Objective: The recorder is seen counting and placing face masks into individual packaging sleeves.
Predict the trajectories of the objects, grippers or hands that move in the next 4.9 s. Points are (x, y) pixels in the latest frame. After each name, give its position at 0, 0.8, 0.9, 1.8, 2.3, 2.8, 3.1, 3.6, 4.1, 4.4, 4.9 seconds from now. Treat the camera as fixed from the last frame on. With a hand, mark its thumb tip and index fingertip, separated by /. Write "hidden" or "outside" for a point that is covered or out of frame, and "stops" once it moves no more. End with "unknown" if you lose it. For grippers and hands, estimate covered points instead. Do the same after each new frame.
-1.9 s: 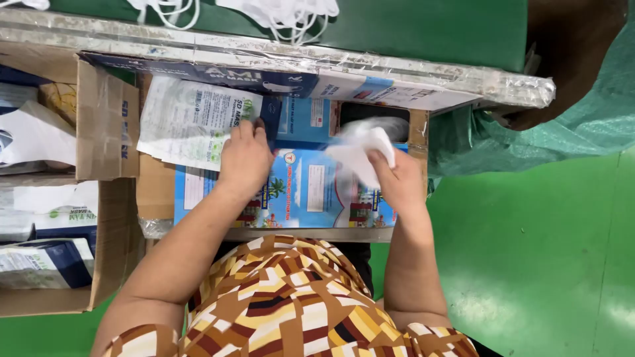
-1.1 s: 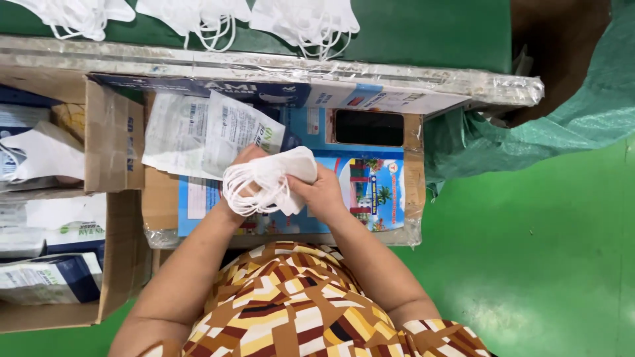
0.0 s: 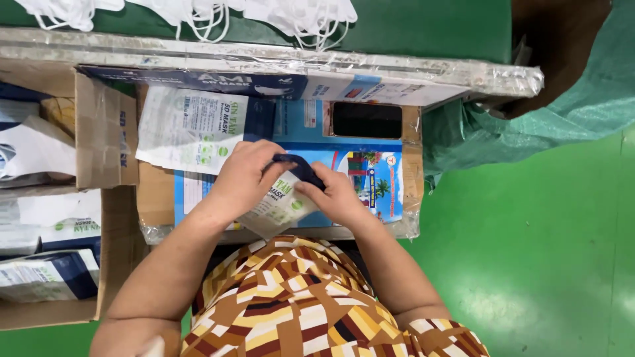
stack of white face masks: (300, 12) outside outside (299, 168) (308, 178) (353, 162) (350, 151) (288, 180) (298, 172) hidden hidden
white and navy mask pouch: (278, 196) (466, 36) (489, 34) (489, 34) (489, 34) (489, 34) (489, 34) (489, 34) (489, 34) hidden hidden
white and navy mask pouch: (203, 129) (203, 129) (203, 129) (203, 129) (203, 129) (190, 137) (195, 139) (236, 156) (267, 193) (265, 193) (283, 201)
left hand: (287, 167)/(287, 161) (338, 20)/outside (326, 12)/outside (284, 185)/(300, 141) (296, 185)/(308, 143) (247, 150)/(240, 127) (240, 131)/(230, 132) (278, 184)/(271, 175) (273, 154)/(267, 134) (282, 158)/(280, 160) (294, 178)/(290, 174)
right hand: (298, 188)/(303, 180) (366, 143)/(354, 136) (355, 154)/(346, 147) (292, 197)/(310, 145) (291, 187)/(307, 153) (370, 153)/(366, 164) (365, 160)/(362, 151) (288, 182)/(294, 169) (294, 199)/(285, 185) (295, 202)/(289, 196) (300, 180)/(299, 176)

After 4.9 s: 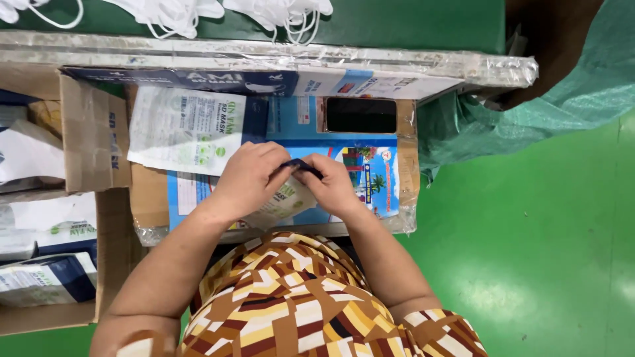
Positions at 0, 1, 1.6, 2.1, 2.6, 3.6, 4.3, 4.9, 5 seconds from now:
stack of white face masks: (278, 10) (327, 94) (296, 169) (300, 165) (421, 195) (300, 155) hidden hidden hidden
stack of white face masks: (167, 12) (167, 12) (167, 12) (167, 12) (167, 12) (167, 12) (167, 12) (167, 12) outside
white and navy mask pouch: (280, 193) (478, 9) stops
white and navy mask pouch: (195, 129) (195, 129) (195, 129) (195, 129) (192, 127) (257, 163) (258, 180) (367, 55) outside
left hand: (292, 172)/(287, 167) (278, 113)/(282, 97) (278, 171)/(287, 157) (284, 182)/(299, 147) (252, 145)/(248, 135) (270, 151)/(272, 143) (271, 150)/(264, 144) (240, 42)/(217, 8) (256, 17)/outside
right hand: (298, 174)/(297, 170) (370, 137)/(365, 107) (289, 189)/(303, 151) (303, 175)/(301, 159) (356, 147)/(354, 146) (293, 181)/(286, 172) (299, 175)/(301, 162) (373, 132)/(367, 127) (365, 135)/(357, 118)

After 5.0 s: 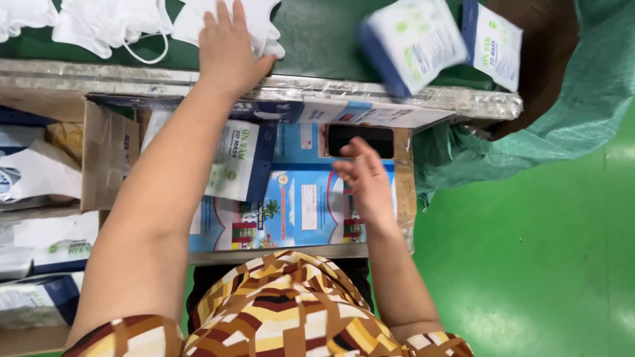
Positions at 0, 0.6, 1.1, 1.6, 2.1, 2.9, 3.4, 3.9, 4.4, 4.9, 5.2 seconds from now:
stack of white face masks: (233, 25) (315, 155) (310, 183) (315, 194) (398, 225) (312, 178) hidden hidden hidden hidden hidden
stack of white face masks: (111, 22) (111, 22) (111, 22) (111, 22) (111, 22) (111, 22) (111, 22) (111, 22) (111, 22) (243, 37) (311, 162)
white and navy mask pouch: (414, 45) (478, 44) stops
white and navy mask pouch: (226, 157) (226, 157) (226, 157) (226, 157) (213, 147) (261, 152) (277, 214) (251, 240) (337, 124) (466, 48) (466, 48)
left hand: (272, 47)/outside (286, 171)/(285, 134) (296, 194)/(310, 152) (276, 176)/(282, 152) (264, 175)/(261, 167) (275, 180)/(267, 180) (290, 188)/(288, 184) (287, 198)/(285, 189) (251, 87)/(234, 53) (232, 40)/(235, 16) (289, 173)/(286, 131)
right hand: (368, 156)/(362, 141) (321, 171)/(328, 152) (298, 206)/(315, 167) (323, 197)/(316, 185) (374, 183)/(359, 172) (310, 176)/(312, 168) (291, 218)/(291, 211) (299, 214)/(308, 180) (377, 151)/(365, 140) (351, 167)/(348, 149) (313, 173)/(330, 138)

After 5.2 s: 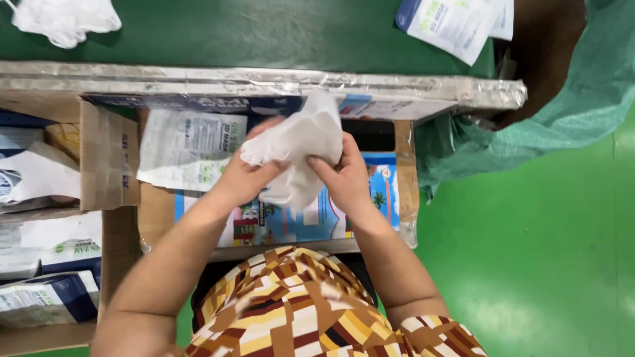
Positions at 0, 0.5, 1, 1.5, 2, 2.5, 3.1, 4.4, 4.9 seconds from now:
stack of white face masks: (298, 149) (304, 176) (312, 196) (346, 178) (265, 177) (286, 165) (277, 175) hidden hidden
stack of white face masks: (67, 18) (67, 18) (67, 18) (67, 18) (67, 18) (67, 18) (67, 18) (182, 0) (293, 97)
white and navy mask pouch: (198, 149) (198, 149) (198, 149) (200, 149) (209, 147) (227, 153) (253, 179) (415, 51) (490, 39)
left hand: (285, 165)/(280, 123) (286, 187)/(306, 147) (262, 166)/(263, 145) (254, 162)/(252, 158) (259, 157)/(252, 151) (269, 167)/(265, 167) (254, 145)/(252, 145) (224, 29)/outside (263, 120)/(262, 106)
right hand: (309, 165)/(326, 128) (292, 205)/(316, 157) (321, 198)/(314, 181) (356, 169)/(351, 164) (278, 176)/(278, 164) (279, 175)/(276, 168) (273, 196)/(278, 175) (374, 141)/(364, 125) (349, 148)/(355, 113)

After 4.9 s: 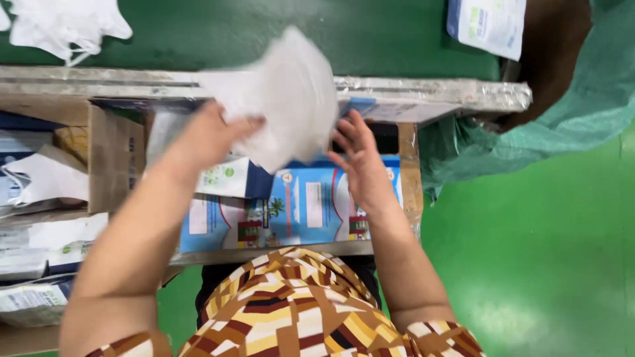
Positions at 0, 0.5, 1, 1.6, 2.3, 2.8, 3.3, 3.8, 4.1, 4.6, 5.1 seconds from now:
stack of white face masks: (283, 99) (294, 185) (328, 214) (348, 166) (293, 176) hidden hidden hidden hidden hidden hidden
stack of white face masks: (67, 24) (67, 24) (67, 24) (67, 24) (67, 24) (67, 24) (67, 24) (175, 21) (245, 68) (296, 183) (303, 191)
white and navy mask pouch: (220, 169) (220, 169) (220, 169) (203, 159) (233, 174) (249, 194) (256, 209) (425, 46) (460, 48) stops
left hand: (257, 123)/(257, 108) (289, 209)/(298, 154) (257, 166)/(255, 139) (246, 156)/(238, 152) (281, 186)/(274, 185) (269, 169)/(271, 168) (282, 188)/(279, 183) (187, 17)/(180, 11) (222, 74)/(228, 54) (284, 196)/(282, 144) (290, 195)/(308, 164)
right hand: (344, 147)/(350, 113) (298, 201)/(307, 169) (339, 199)/(332, 198) (350, 166)/(349, 163) (293, 189)/(288, 186) (291, 215)/(283, 192) (292, 193)/(294, 192) (358, 161)/(350, 151) (352, 150)/(346, 132) (305, 195)/(322, 158) (298, 203)/(300, 179)

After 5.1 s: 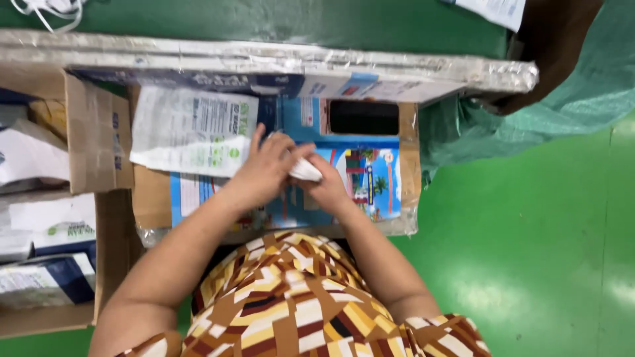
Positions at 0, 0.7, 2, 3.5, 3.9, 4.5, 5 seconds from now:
stack of white face masks: (303, 169) (357, 153) (307, 157) hidden hidden hidden hidden
stack of white face masks: (50, 7) (50, 7) (50, 7) (50, 7) outside (302, 163) (307, 168)
white and navy mask pouch: (200, 131) (198, 129) (259, 162) (377, 63) outside stops
left hand: (287, 174)/(307, 142) (268, 155)/(262, 132) (280, 149)/(279, 142) (225, 27)/outside outside (282, 181)/(281, 121) (294, 180)/(307, 130)
right hand: (294, 182)/(297, 158) (372, 146)/(368, 146) (295, 179)/(290, 174) (379, 125)/(367, 119) (350, 144)/(342, 136) (303, 175)/(321, 136) (294, 178)/(305, 149)

